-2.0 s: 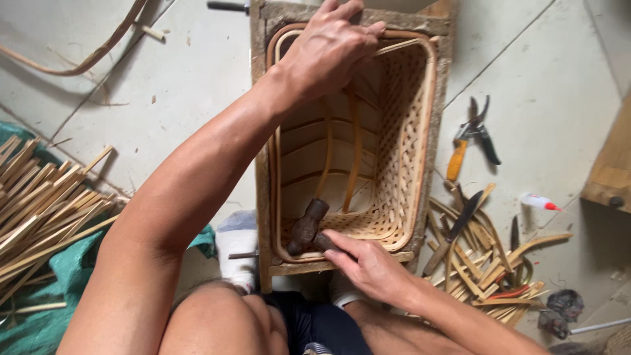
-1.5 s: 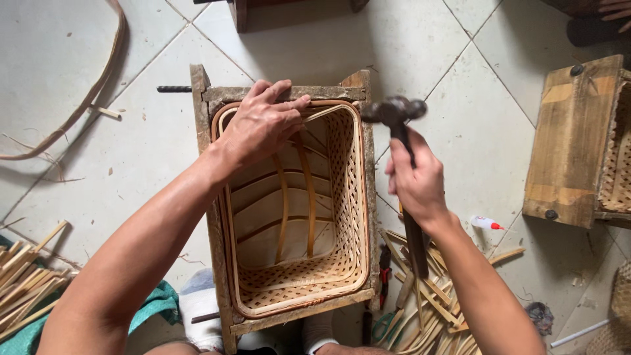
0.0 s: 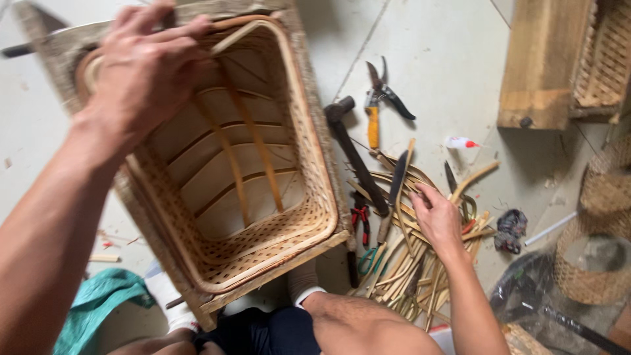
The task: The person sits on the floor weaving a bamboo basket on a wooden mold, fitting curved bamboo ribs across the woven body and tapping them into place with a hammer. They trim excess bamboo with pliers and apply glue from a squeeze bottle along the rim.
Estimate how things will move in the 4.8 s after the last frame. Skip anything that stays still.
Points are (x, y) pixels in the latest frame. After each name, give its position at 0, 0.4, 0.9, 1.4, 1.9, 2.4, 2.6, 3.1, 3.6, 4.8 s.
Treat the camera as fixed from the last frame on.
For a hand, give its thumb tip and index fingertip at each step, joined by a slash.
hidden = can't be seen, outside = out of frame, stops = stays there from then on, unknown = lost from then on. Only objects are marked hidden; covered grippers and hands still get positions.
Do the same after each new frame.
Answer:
wooden mold with woven basket: (212, 153) (203, 156) (178, 151) (182, 147) (187, 149) (189, 143) (190, 144) (184, 145) (184, 145) (164, 149)
wooden-handled knife: (392, 197) (392, 197) (405, 213) (388, 299) (348, 326) (370, 310) (380, 290) (421, 262) (402, 239) hidden
left hand: (197, 60)/(201, 60) (134, 72)/(133, 69) (79, 90)/(73, 79) (92, 102)/(86, 101) (102, 118)/(103, 117) (113, 108)/(110, 111) (112, 109)/(111, 109) (103, 108)/(93, 114) (100, 117)/(92, 118) (96, 86)/(92, 83)
right hand: (412, 194)/(417, 184) (375, 188)/(390, 181) (396, 194)/(414, 186) (381, 263)/(370, 251) (346, 266)/(337, 253) (362, 243)/(365, 260) (377, 228)/(368, 234) (365, 222)/(359, 205) (370, 231)/(369, 211) (341, 185)/(339, 179)

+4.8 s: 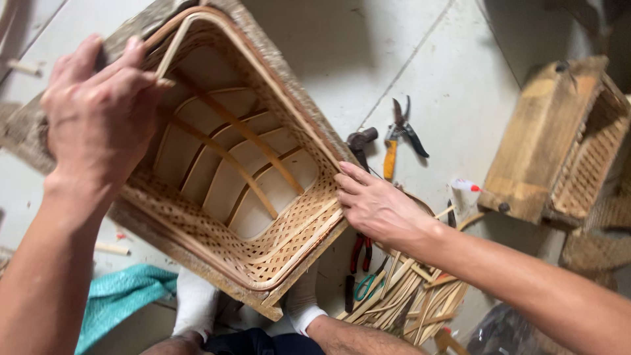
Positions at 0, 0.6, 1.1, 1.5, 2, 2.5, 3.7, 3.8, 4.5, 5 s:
wooden mold with woven basket: (202, 158) (207, 157) (221, 154) (232, 157) (227, 167) (220, 165) (224, 163) (227, 163) (218, 162) (220, 162)
left hand: (151, 91)/(146, 87) (166, 77)/(151, 86) (164, 61)/(152, 67) (171, 68)/(165, 70) (171, 81)/(163, 78) (162, 89)/(151, 85) (164, 76)/(152, 71) (162, 74)/(149, 68) (157, 89)/(137, 57) (158, 79)/(134, 48)
right hand: (359, 213)/(357, 207) (345, 192)/(357, 189) (264, 86)/(274, 20) (212, 91)/(206, 66) (153, 211)/(150, 193) (143, 218)/(110, 204) (266, 56)/(227, 61) (285, 62)/(246, 64) (276, 92)/(251, 86) (266, 81)/(248, 70)

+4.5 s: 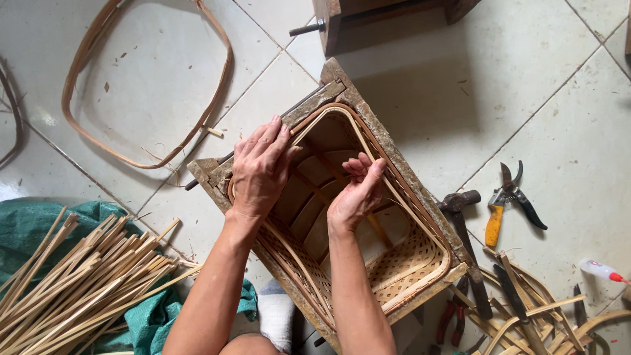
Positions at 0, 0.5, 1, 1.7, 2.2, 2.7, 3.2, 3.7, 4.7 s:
ball-peen hammer: (468, 254) (468, 254) (468, 254) (468, 254) (484, 233) (412, 148) (410, 147) (381, 142) outside
left hand: (294, 149)/(286, 127) (297, 143)/(286, 122) (300, 137)/(304, 117) (276, 145)/(286, 132) (267, 148)/(293, 126) (278, 146)/(305, 120) (281, 141)/(309, 115) (282, 133)/(311, 108) unknown
right hand: (390, 157)/(367, 149) (383, 149)/(367, 137) (348, 69)/(328, 78) (501, 299)/(499, 292) (465, 226)/(469, 215) (388, 120)/(380, 88) (388, 123)/(384, 92) (360, 112)/(355, 79) outside/(459, 350)

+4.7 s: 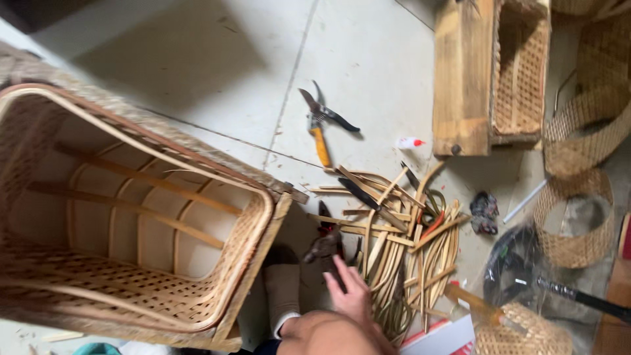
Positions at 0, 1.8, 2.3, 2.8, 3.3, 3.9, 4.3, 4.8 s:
wooden mold with woven basket: hidden (115, 214) (74, 212) (67, 205) (82, 208) (72, 204) (92, 187) (143, 83)
ball-peen hammer: (340, 281) (306, 256) stops
curved bamboo brace strip: hidden (447, 175) (160, 136) (156, 143) (169, 150) (149, 178) (147, 182) (183, 164)
right hand: (329, 273)/(337, 255) (451, 146)/(474, 111) (47, 102)/(3, 61) (56, 122)/(21, 95) (69, 129)/(31, 104) outside outside (49, 154)/(26, 138)

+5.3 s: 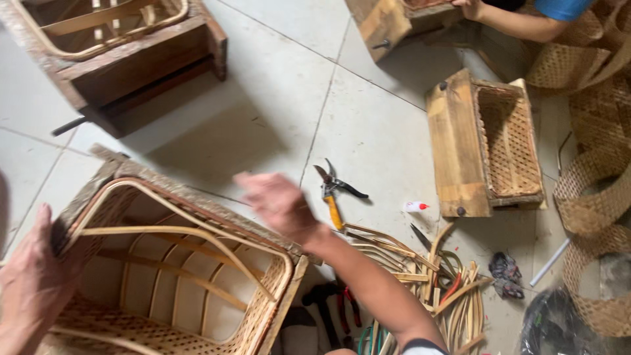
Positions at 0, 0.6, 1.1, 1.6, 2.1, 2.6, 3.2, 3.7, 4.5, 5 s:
wooden mold with woven basket: (163, 276) (163, 276) (163, 276) (163, 276) (163, 276) (163, 276) (163, 276) (163, 276) (189, 260) (146, 279)
left hand: (90, 239)/(42, 201) (202, 175)/(187, 135) (261, 189)/(244, 154) (265, 197)/(248, 151) (254, 195)/(241, 147) (253, 188)/(238, 144) (250, 190)/(233, 147) (275, 182)/(264, 138) (97, 244)/(57, 231) outside
right hand: (245, 198)/(240, 177) (346, 188)/(372, 158) (350, 190)/(375, 163) stops

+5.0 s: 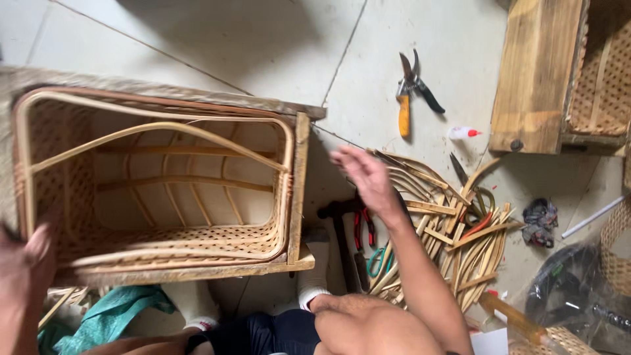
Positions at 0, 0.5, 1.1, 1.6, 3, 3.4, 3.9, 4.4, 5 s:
wooden mold with woven basket: (158, 177) (186, 183) (172, 178) (180, 176) (159, 189) (168, 193) (171, 205) (159, 202) (167, 201)
ball-peen hammer: (343, 242) (351, 228) (74, 275) (53, 295) (272, 219) (305, 249) (337, 230) (305, 257) (305, 257)
red-handled pliers: (363, 225) (363, 225) (363, 225) (363, 225) (363, 225) (363, 225) (363, 225) (366, 221) (287, 205)
left hand: (65, 235)/(35, 248) (87, 231)/(50, 233) (105, 224)/(66, 225) (112, 224)/(74, 219) (89, 221)/(1, 202) (209, 272)/(223, 236) (207, 216)/(203, 164) (254, 133)/(225, 90) (263, 97)/(256, 91)
right hand: (346, 161)/(339, 150) (346, 226)/(354, 211) (190, 187)/(162, 215) (142, 198)/(122, 229) (386, 157)/(381, 150) (349, 235)/(346, 215) (327, 225)/(335, 208) (358, 234)/(381, 219) (296, 228)/(289, 202)

